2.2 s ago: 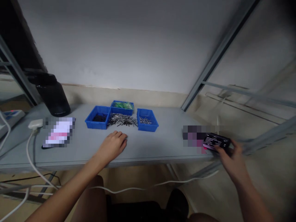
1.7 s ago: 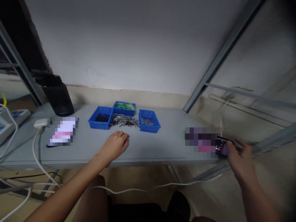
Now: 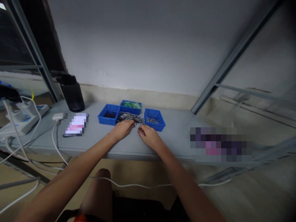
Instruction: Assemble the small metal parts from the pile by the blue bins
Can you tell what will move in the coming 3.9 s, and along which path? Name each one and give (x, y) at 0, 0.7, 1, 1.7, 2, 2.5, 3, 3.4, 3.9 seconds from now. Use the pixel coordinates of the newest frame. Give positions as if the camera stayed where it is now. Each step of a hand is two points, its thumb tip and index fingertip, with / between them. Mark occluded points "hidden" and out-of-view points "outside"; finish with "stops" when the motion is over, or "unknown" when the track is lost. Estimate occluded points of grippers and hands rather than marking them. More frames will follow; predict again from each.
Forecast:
right hand: (140, 131)/(138, 131) (182, 139)/(183, 142) (182, 138)/(187, 142) (149, 129)/(148, 128) (134, 126)/(133, 117) (133, 123)/(130, 124) (134, 124)/(130, 124) (133, 123)/(131, 122) (135, 122)/(133, 120)

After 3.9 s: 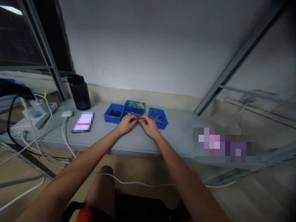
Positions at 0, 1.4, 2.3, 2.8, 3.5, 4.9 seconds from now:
small black metal pin: (138, 119) (137, 120) (120, 105) hidden hidden hidden
left hand: (137, 121)/(138, 122) (136, 121)/(137, 122) (119, 106)/(120, 105) (130, 122)/(132, 120) (131, 124)/(133, 122) (132, 123)/(131, 125)
right hand: (139, 120)/(137, 119) (187, 139)/(188, 136) (146, 127)/(143, 126) (136, 122)/(133, 122) (135, 121)/(130, 120) (197, 135)/(192, 130)

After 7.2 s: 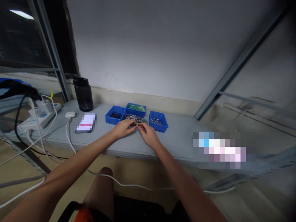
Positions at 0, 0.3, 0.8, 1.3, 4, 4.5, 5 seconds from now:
right hand: (138, 127)/(136, 126) (136, 128)/(135, 129) (137, 128)/(137, 128) (138, 127)/(137, 128) (229, 155)/(231, 148) (225, 154)/(231, 147) (225, 152)/(230, 146)

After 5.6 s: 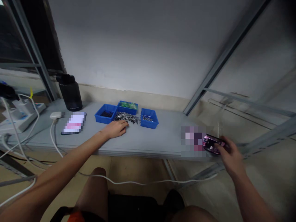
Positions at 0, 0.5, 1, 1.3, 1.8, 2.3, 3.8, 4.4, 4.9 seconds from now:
black smartphone: (216, 145) (211, 142) (207, 142) (210, 143) stops
left hand: (125, 129)/(128, 127) (125, 129)/(128, 127) (124, 129)/(128, 126) (124, 128)/(126, 125) (123, 127)/(125, 125) (123, 126)/(124, 128) (122, 127)/(123, 127) (122, 123)/(125, 123) (125, 123)/(126, 123)
right hand: (214, 143)/(218, 138) (208, 141)/(216, 137) (221, 141)/(221, 136) (187, 138)/(187, 134) (133, 130)/(131, 126) (128, 125)/(129, 124) (129, 125)/(127, 124) (127, 126)/(126, 125) (126, 124)/(123, 124)

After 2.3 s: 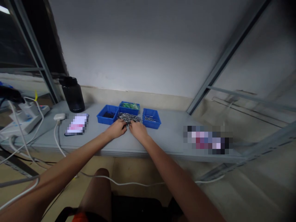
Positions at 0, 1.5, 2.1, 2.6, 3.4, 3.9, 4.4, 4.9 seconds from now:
left hand: (125, 127)/(126, 128) (124, 127)/(125, 128) (123, 123)/(127, 123) (127, 123)/(128, 124) (125, 122)/(126, 122) (127, 124)/(128, 123) (126, 126)/(127, 125) (126, 123)/(128, 122)

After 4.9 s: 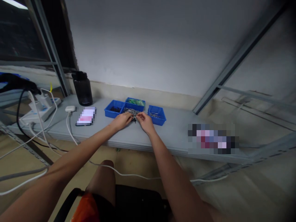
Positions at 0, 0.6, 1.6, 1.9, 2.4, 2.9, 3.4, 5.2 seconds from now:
small silver metal pin: (136, 116) (135, 119) (134, 118) (134, 119) (133, 118) (132, 120) (133, 117) (131, 118)
right hand: (136, 116)/(136, 117) (134, 121)/(131, 121) (133, 119)/(133, 121) (133, 120)/(133, 122) (133, 119)/(133, 121) (131, 122)/(131, 122) (134, 117)/(132, 120) (133, 120)/(130, 118)

